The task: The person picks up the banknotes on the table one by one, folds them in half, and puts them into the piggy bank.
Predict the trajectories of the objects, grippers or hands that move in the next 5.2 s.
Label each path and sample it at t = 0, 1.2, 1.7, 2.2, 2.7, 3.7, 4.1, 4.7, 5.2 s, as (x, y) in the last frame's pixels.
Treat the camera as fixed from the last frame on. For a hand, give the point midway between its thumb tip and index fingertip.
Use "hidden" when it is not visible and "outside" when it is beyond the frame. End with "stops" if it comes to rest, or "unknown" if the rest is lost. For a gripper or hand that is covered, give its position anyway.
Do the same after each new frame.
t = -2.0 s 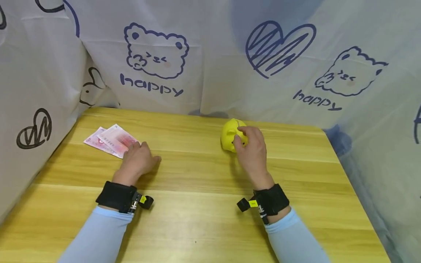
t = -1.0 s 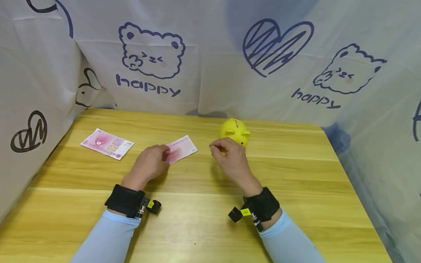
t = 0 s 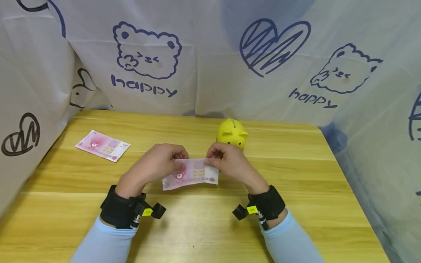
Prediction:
pink banknote: (191, 173) (203, 148) (204, 146) (203, 158) (195, 153) (202, 143) (199, 148) (200, 148) (201, 157)
left hand: (185, 162) (193, 143) (191, 142) (194, 144) (191, 142) (189, 141) (187, 140) (190, 142) (198, 150)
right hand: (205, 159) (211, 145) (215, 141) (213, 142) (199, 156) (213, 141) (212, 142) (212, 139) (204, 151)

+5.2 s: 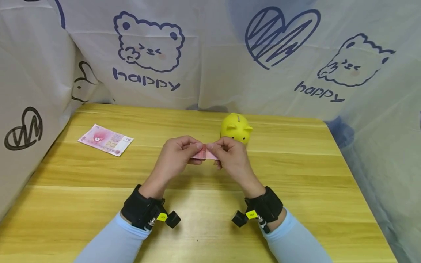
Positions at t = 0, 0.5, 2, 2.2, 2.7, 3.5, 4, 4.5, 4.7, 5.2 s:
pink banknote: (205, 152) (203, 147) (207, 147) (206, 148) (206, 146) (210, 143) (221, 136) (248, 112) (248, 110) (244, 106)
left hand: (202, 145) (198, 141) (201, 142) (203, 147) (200, 145) (199, 143) (210, 144) (224, 129) (229, 126) (229, 125)
right hand: (208, 147) (210, 149) (206, 145) (206, 150) (210, 144) (212, 142) (221, 134) (248, 108) (247, 106) (242, 103)

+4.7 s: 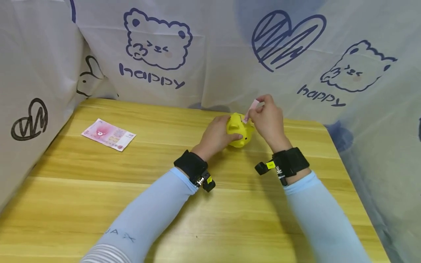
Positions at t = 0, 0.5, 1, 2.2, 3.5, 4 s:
pink banknote: (251, 110) (248, 107) (248, 104) (245, 104) (242, 117) hidden
right hand: (250, 106) (246, 103) (245, 102) (240, 103) (239, 120) (238, 122)

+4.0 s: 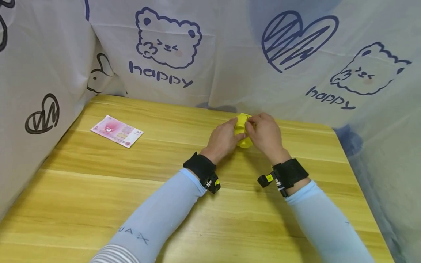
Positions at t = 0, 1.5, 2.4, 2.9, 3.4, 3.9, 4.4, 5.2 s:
pink banknote: (117, 131) (124, 132) (199, 166) (200, 167) (209, 157) (211, 135) (216, 145) (218, 143)
left hand: (240, 128) (160, 143) (189, 156) (189, 158) (192, 149) (196, 133) (202, 141) (202, 137)
right hand: (245, 122) (222, 148) (217, 155) (213, 166) (225, 152) (228, 142) (224, 148) (227, 142)

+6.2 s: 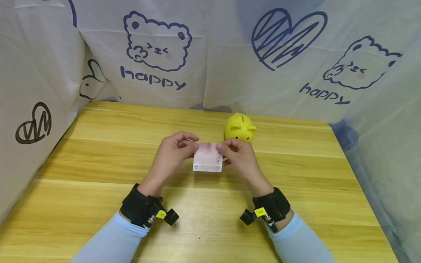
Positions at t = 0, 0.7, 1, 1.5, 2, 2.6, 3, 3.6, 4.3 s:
pink banknote: (208, 156) (208, 158) (204, 151) (209, 143) (209, 142) (208, 147) (208, 147) (206, 149) (209, 144)
right hand: (216, 145) (218, 144) (210, 155) (214, 150) (218, 143) (218, 144) (217, 141) (211, 149) (216, 146)

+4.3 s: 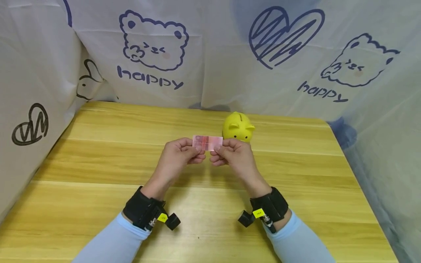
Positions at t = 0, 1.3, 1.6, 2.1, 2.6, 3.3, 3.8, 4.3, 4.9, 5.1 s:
pink banknote: (207, 143) (208, 146) (207, 148) (208, 153) (210, 151) (210, 148) (216, 144) (251, 114) (250, 107) (249, 105)
left hand: (200, 147) (198, 143) (199, 144) (205, 152) (204, 150) (200, 148) (206, 146) (221, 130) (236, 126) (236, 126)
right hand: (214, 146) (216, 144) (213, 142) (208, 154) (213, 151) (216, 146) (216, 143) (250, 112) (246, 104) (244, 103)

